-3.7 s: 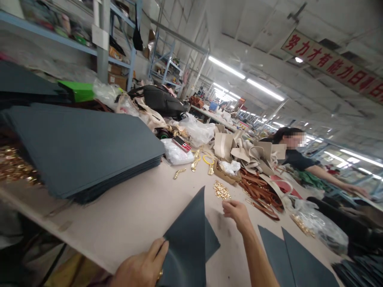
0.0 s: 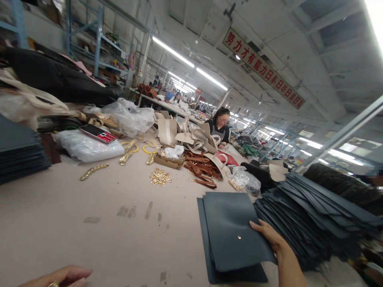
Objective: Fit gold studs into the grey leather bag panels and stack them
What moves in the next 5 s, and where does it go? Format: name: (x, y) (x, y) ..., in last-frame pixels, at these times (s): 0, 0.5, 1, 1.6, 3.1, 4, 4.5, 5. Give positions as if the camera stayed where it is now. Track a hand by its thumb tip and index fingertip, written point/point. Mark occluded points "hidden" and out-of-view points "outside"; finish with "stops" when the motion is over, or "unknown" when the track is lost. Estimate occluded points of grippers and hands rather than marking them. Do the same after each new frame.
grey leather panel: (235, 229) hidden hidden hidden hidden (182, 221) stops
grey leather panel: (13, 137) (13, 137) (13, 137) (13, 137) outside (45, 265) (46, 266) (48, 268)

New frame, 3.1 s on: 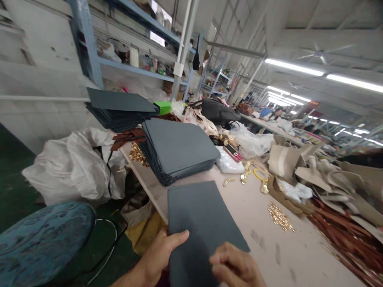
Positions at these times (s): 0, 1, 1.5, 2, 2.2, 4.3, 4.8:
grey leather panel: (202, 231) (236, 242) (239, 246) (243, 250) (245, 252) hidden outside
handful of gold studs: hidden (204, 250) (208, 258) (212, 266) (215, 270) outside (238, 283)
left hand: (191, 230)/(192, 228) (209, 254)/(222, 239) unknown
right hand: (213, 259)/(210, 260) (219, 237)/(224, 243) (296, 238)/(290, 233) (291, 230)/(288, 232) (281, 230)/(277, 231) unknown

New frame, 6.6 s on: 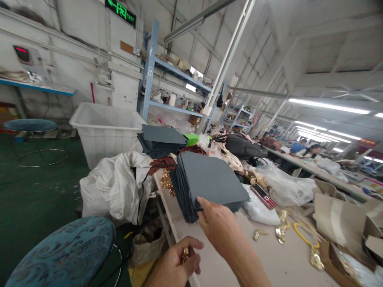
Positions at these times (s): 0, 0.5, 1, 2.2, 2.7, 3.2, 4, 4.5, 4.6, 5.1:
grey leather panel: (211, 179) (212, 181) outside outside outside outside outside outside outside outside
handful of gold studs: (185, 254) (183, 247) hidden hidden hidden hidden hidden hidden hidden hidden
left hand: (201, 256)/(201, 251) (198, 241)/(201, 238) outside outside unknown
right hand: (204, 211)/(198, 199) (210, 211)/(202, 211) outside unknown

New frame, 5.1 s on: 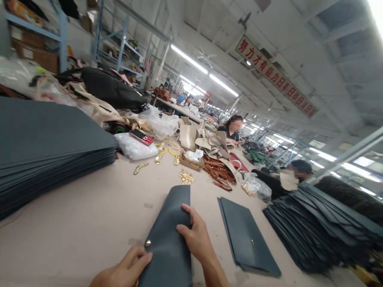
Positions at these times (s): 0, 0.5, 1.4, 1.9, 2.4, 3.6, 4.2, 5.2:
grey leather panel: (169, 239) (239, 227) (200, 215) stops
grey leather panel: (51, 132) (51, 132) (51, 132) (51, 132) (51, 132) (54, 259) (94, 269) (158, 231)
handful of gold studs: hidden (136, 263) hidden hidden (59, 263) hidden hidden hidden
right hand: (182, 226)/(182, 205) (240, 215)/(240, 213) (101, 264)/(83, 265) (86, 260)/(65, 264) (64, 255)/(49, 267) (70, 228)/(75, 228) (91, 268)/(96, 271) unknown

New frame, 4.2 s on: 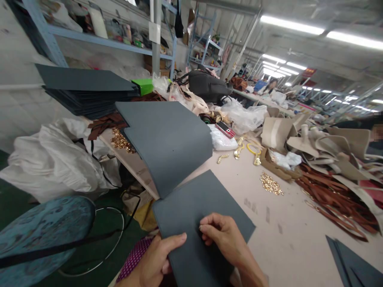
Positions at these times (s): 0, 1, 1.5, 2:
grey leather panel: (200, 227) (244, 228) (242, 227) (240, 226)
left hand: (190, 237)/(185, 241) (209, 239)/(226, 225) unknown

